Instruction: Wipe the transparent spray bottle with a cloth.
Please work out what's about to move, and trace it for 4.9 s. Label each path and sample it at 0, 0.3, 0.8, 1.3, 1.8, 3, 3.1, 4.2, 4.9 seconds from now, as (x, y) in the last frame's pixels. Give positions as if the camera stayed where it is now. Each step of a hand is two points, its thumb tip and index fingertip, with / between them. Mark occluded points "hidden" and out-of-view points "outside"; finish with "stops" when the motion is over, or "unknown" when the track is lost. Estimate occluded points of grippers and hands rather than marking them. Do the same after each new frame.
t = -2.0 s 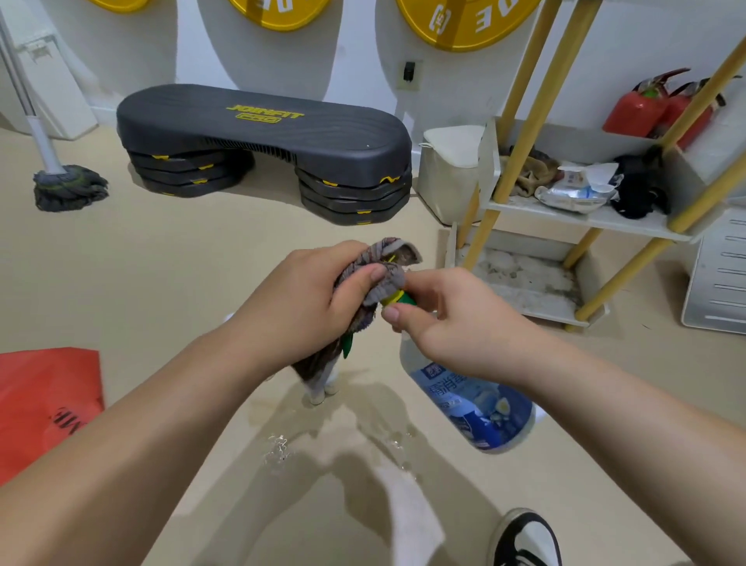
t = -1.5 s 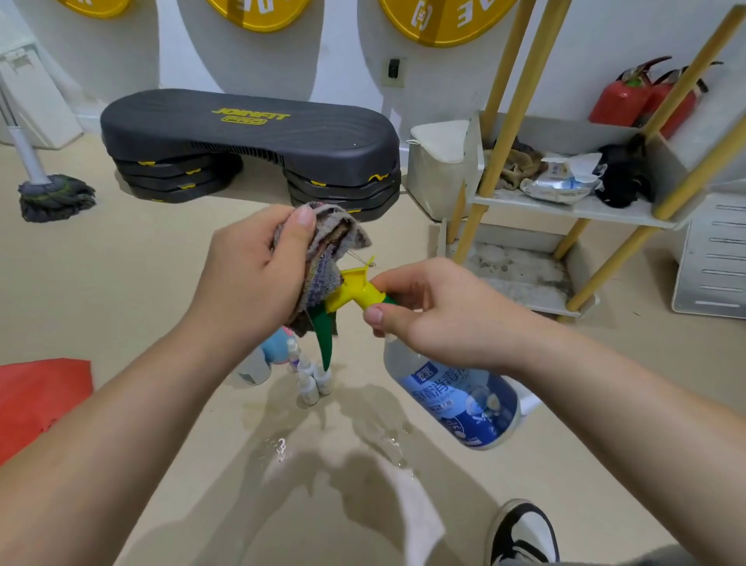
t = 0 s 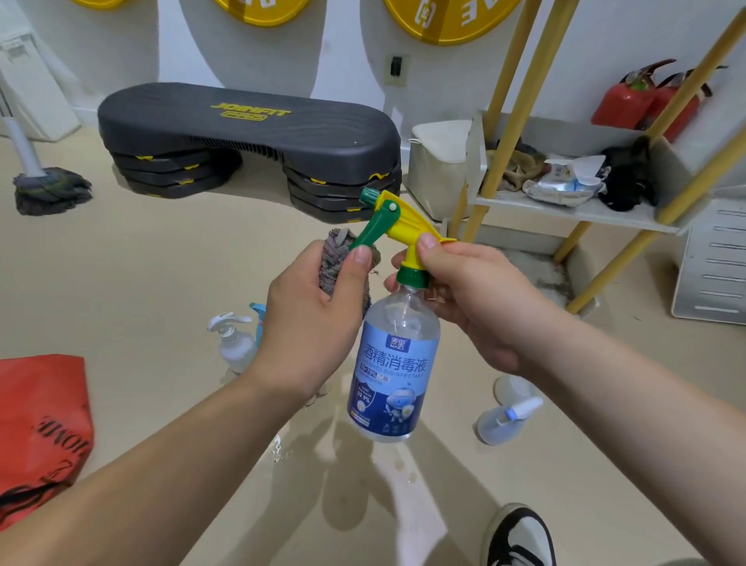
gray striped cloth: (338, 259) (348, 286) (405, 310) (363, 339) (406, 326) (365, 336) (370, 337) (424, 444) (343, 363)
transparent spray bottle with yellow and green trigger: (394, 356) (388, 357) (425, 332) (411, 376) (449, 353) (413, 377) (411, 377) (452, 373) (413, 369)
left hand: (359, 244)/(362, 272) (346, 242)/(355, 266) (415, 328)/(419, 319) (384, 315)/(384, 308) (420, 330)/(428, 323) (381, 314)/(407, 311) (378, 309)/(403, 312) (405, 389)/(432, 406) (350, 368)/(353, 378)
right hand: (416, 239)/(397, 264) (414, 235)/(398, 271) (413, 244)/(407, 289) (402, 259)/(386, 282) (425, 247)/(424, 283) (421, 250)/(423, 272) (420, 252)/(428, 276) (489, 278)/(487, 300) (432, 324)/(442, 329)

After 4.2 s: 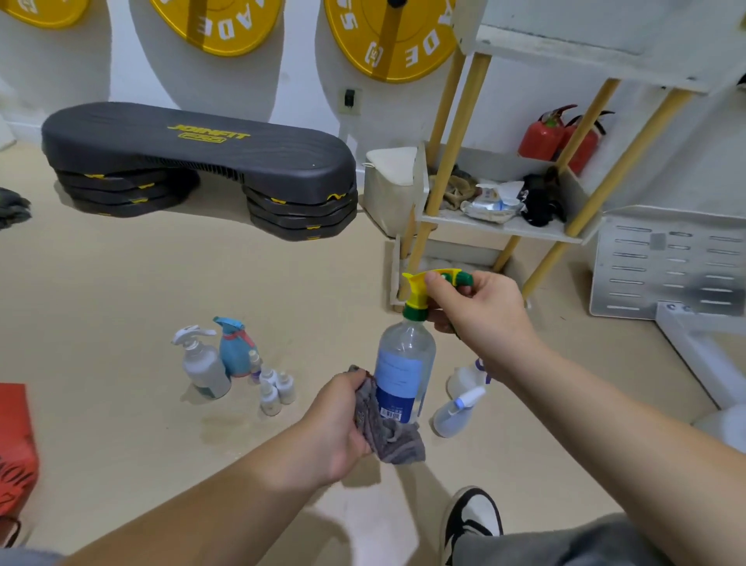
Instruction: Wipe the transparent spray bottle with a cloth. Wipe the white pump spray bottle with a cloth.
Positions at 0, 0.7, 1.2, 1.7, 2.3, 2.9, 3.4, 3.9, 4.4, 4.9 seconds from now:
gray striped cloth: (385, 426) (310, 362) (353, 397) (357, 405) (291, 425) (165, 406) (184, 372) (212, 325) (297, 303) (290, 318)
transparent spray bottle with yellow and green trigger: (404, 359) (373, 363) (425, 373) (430, 383) stops
white pump spray bottle with teal label: (204, 366) (204, 366) (204, 366) (204, 366) (204, 366) (204, 366) (211, 370) (247, 367) (339, 368) (356, 358)
left hand: (366, 380)/(391, 393) (317, 366)/(320, 375) (358, 381)/(358, 389) (367, 380)/(369, 389) (297, 410)/(299, 407) (199, 344)/(150, 334) (194, 341)/(188, 352) (225, 314)/(203, 338) (333, 281)/(293, 321) (264, 247)/(273, 283)
right hand: (430, 277)/(430, 296) (388, 322)/(396, 325) (431, 351)/(433, 356) (442, 362)/(456, 356) (331, 377)/(334, 382) (257, 355)/(261, 368) (262, 383)/(265, 392) (238, 335)/(241, 339) (326, 328)/(323, 314) (340, 324)/(349, 310)

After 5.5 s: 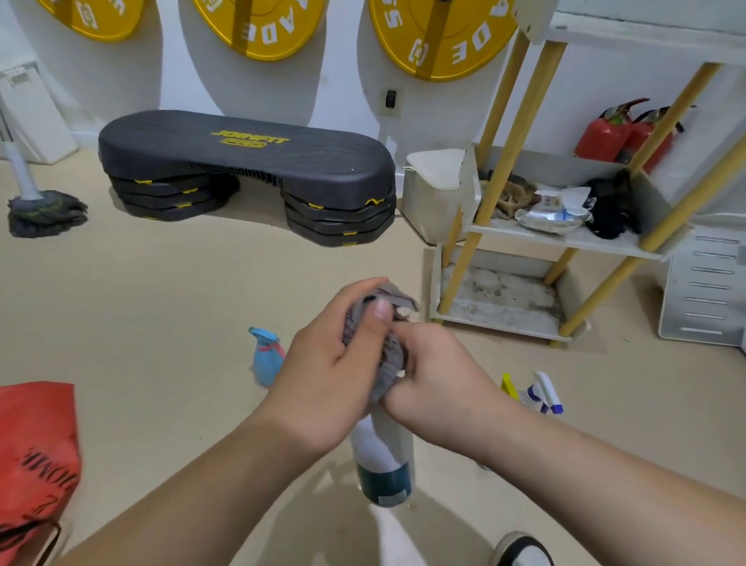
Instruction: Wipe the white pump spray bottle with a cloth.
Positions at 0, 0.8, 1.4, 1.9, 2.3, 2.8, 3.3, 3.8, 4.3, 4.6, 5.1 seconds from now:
gray striped cloth: (382, 338) (397, 353) (347, 326) (325, 267) (326, 284) (334, 315) (323, 378) (350, 386) (368, 334) (317, 357) (360, 331)
white pump spray bottle with teal label: (382, 438) (383, 441) (346, 419) (325, 379) (368, 375) (385, 408) (389, 406) (394, 413) (401, 419) (405, 406) (415, 431)
left hand: (378, 300)/(397, 289) (389, 342)/(410, 324) (358, 290)/(374, 304) (324, 243)/(340, 255) (323, 266)/(337, 279) (320, 263)/(337, 291) (328, 322)/(339, 341) (347, 315)/(380, 331) (357, 315)/(382, 325) (312, 292)/(331, 336) (357, 320)/(377, 320)
right hand: (378, 375)/(370, 373) (382, 387)/(361, 391) (361, 397)/(348, 383) (337, 348)/(332, 319) (367, 336)/(355, 324) (366, 323)/(372, 338) (376, 336)/(364, 342) (372, 335)/(366, 343) (387, 341)/(374, 347) (374, 353)/(386, 361) (363, 368)/(361, 363)

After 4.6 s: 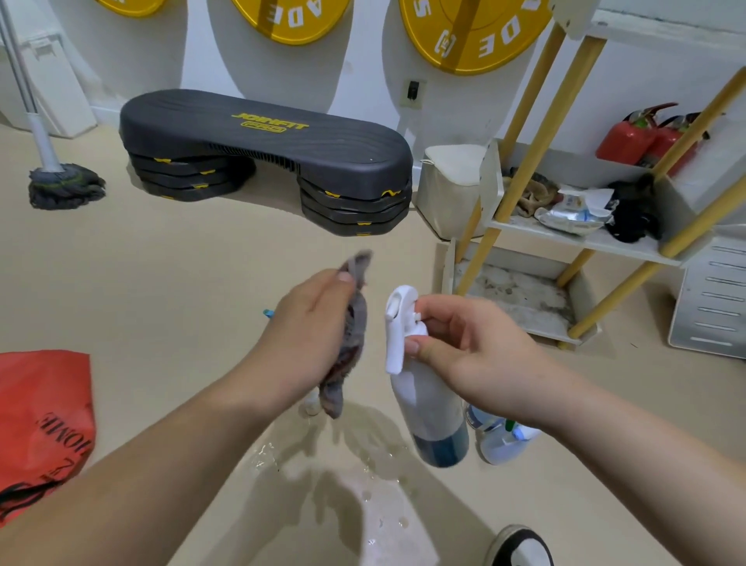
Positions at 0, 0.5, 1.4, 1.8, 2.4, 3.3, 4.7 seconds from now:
gray striped cloth: (347, 336) (391, 313) (405, 298) (310, 280) (376, 295) (410, 285) (441, 342)
white pump spray bottle with teal label: (425, 391) (437, 416) (482, 421) (463, 418) (426, 394) (413, 424) (439, 411)
left hand: (345, 273)/(361, 317) (389, 303)/(409, 304) (371, 306)/(418, 291) (297, 218)/(323, 253) (371, 263)/(371, 301) (404, 283)/(401, 231) (430, 339)/(452, 320)
right hand: (403, 336)/(412, 345) (391, 350)/(389, 345) (394, 339)/(419, 356) (390, 340)/(418, 361) (391, 346)/(388, 331) (397, 319)/(382, 307) (426, 296)/(409, 304)

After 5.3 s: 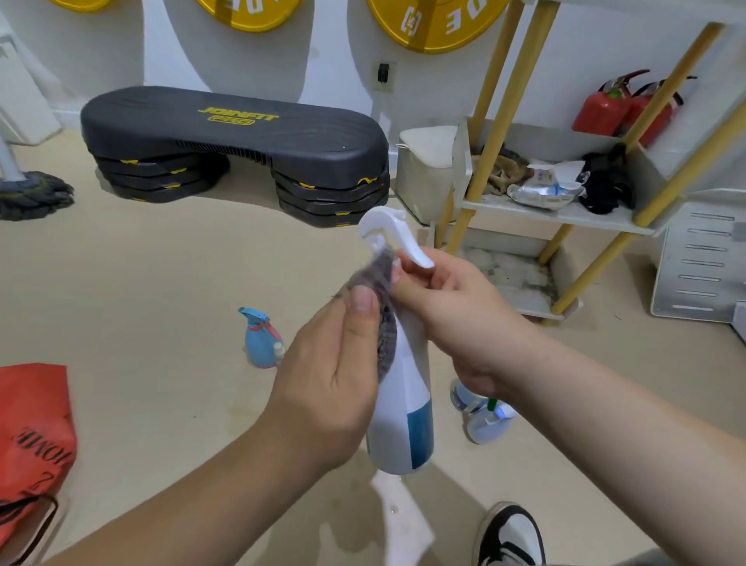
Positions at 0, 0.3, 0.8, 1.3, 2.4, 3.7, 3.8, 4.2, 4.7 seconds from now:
gray striped cloth: (378, 309) (387, 314) (346, 315) (328, 306) (398, 323) (371, 334) (371, 319) (334, 398) (320, 362)
white pump spray bottle with teal label: (401, 373) (406, 373) (396, 368) (387, 390) (396, 402) (389, 355) (380, 358) (370, 364) (372, 351)
left hand: (365, 289)/(404, 283) (389, 323)/(368, 260) (326, 264)/(370, 302) (296, 249)/(338, 285) (377, 329)/(380, 267) (355, 328)/(375, 317) (359, 310)/(363, 279) (365, 274)/(374, 269) (334, 244)/(346, 254)
right hand: (385, 275)/(372, 272) (380, 270)/(368, 263) (393, 267)/(371, 265) (374, 292)/(351, 298) (392, 279)/(372, 294) (404, 269)/(402, 275) (393, 281)/(394, 282) (356, 306)/(368, 292) (366, 274)/(360, 287)

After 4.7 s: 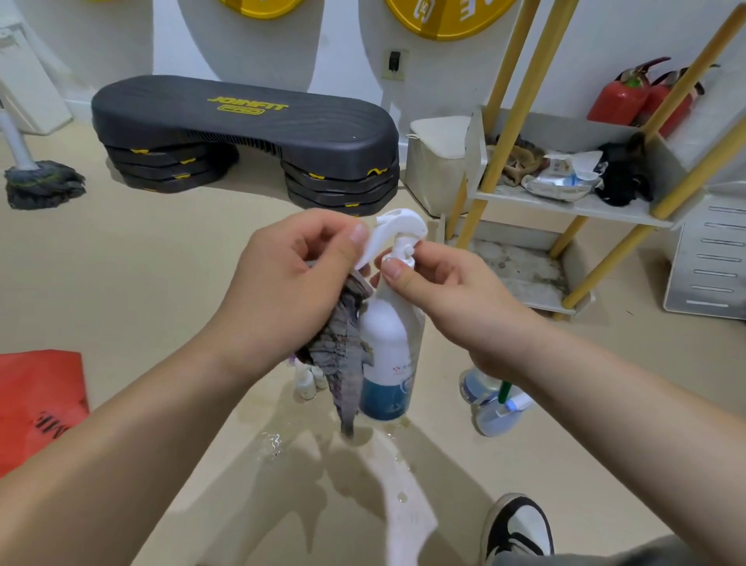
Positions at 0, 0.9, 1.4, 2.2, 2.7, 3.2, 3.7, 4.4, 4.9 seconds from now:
gray striped cloth: (340, 348) (335, 289) (399, 279) (348, 361) (400, 353) (384, 435) (412, 318) (371, 364) (398, 352)
white pump spray bottle with teal label: (390, 338) (414, 354) (406, 360) (396, 355) (431, 309) (410, 326) (419, 318) (406, 318) (407, 323)
left hand: (354, 231)/(367, 240) (327, 226)/(336, 228) (395, 262)/(405, 253) (394, 289)/(400, 318) (424, 334)/(415, 318) (389, 302)/(411, 353) (420, 327)/(414, 285) (368, 285)/(394, 305) (415, 322)/(412, 300)
right hand: (386, 261)/(378, 275) (422, 250)/(425, 285) (418, 265)/(412, 278) (420, 227)/(414, 270) (464, 227)/(453, 255) (454, 231)/(442, 251) (424, 250)/(416, 263) (415, 251)/(417, 263) (397, 276)/(415, 277)

